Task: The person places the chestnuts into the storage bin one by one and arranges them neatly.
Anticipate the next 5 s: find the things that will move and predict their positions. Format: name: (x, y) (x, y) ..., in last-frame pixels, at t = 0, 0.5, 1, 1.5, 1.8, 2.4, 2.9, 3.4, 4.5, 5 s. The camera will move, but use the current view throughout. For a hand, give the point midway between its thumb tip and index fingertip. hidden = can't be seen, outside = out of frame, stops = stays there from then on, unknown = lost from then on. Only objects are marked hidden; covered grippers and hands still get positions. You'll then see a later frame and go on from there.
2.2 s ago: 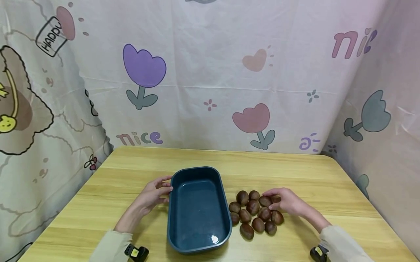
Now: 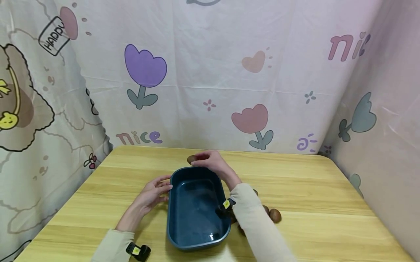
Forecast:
brown chestnut: (192, 159) (182, 173) (182, 180) (182, 186) stops
small brown chestnut: (252, 194) (252, 194) (252, 194) (252, 194) (252, 194) (252, 194) (252, 194) (252, 194) (252, 193) (245, 179)
right hand: (188, 161) (178, 175) (178, 183) (177, 187) (176, 185) (175, 164) (195, 160) (228, 175) (248, 195) (240, 182)

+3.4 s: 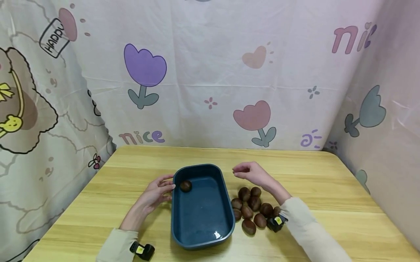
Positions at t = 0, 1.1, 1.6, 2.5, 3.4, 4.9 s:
small brown chestnut: (255, 192) (255, 191) (247, 177) (211, 164) (192, 171) (196, 182)
right hand: (230, 173) (251, 193) (242, 181) (204, 166) (186, 172) (189, 178)

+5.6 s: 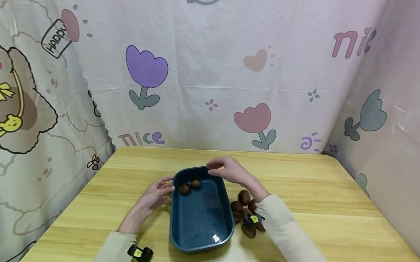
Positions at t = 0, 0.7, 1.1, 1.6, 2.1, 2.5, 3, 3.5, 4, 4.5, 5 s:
brown chestnut: (244, 197) (244, 197) (244, 198) (244, 197) (243, 195) (242, 195) (239, 190) (220, 170) (200, 164) (196, 172) (199, 179)
right hand: (203, 170) (236, 189) (240, 196) (239, 197) (239, 195) (238, 195) (233, 191) (214, 170) (195, 164) (192, 172) (196, 179)

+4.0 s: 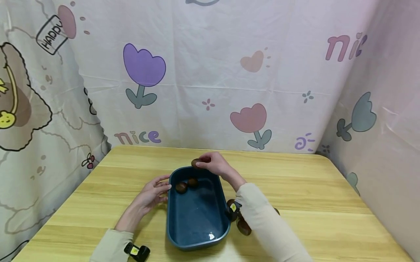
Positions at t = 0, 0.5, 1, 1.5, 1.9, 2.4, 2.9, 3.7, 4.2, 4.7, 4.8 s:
brown chestnut: (197, 163) (193, 170) (196, 178) (199, 180) stops
brown chestnut: (250, 204) (250, 204) (250, 204) (250, 204) (250, 204) (250, 204) (250, 204) (250, 204) (250, 203) (246, 196) (244, 192)
right hand: (192, 163) (189, 171) (192, 178) (193, 180) (193, 167) (207, 167) (231, 189) (247, 208) (244, 207) (240, 200) (239, 196)

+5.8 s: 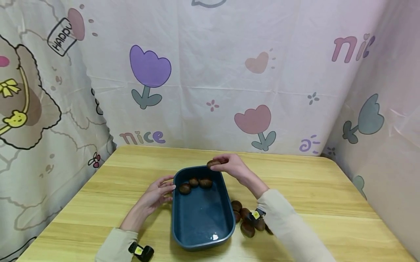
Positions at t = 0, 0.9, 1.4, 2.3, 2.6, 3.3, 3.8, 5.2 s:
brown chestnut: (213, 164) (190, 173) (187, 186) (185, 195) stops
right hand: (208, 165) (184, 174) (182, 187) (182, 198) (182, 198) (191, 169) (205, 169) (261, 214)

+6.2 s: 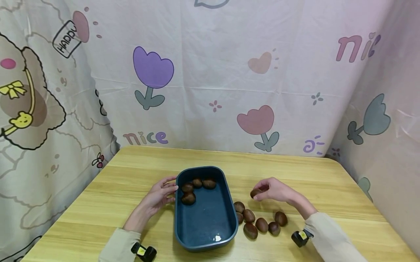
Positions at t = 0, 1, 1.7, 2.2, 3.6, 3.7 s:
dark brown chestnut: (256, 193) (210, 165) (198, 177) (199, 187) (199, 194) (199, 194)
right hand: (250, 197) (203, 167) (191, 179) (192, 189) (193, 186) (192, 178)

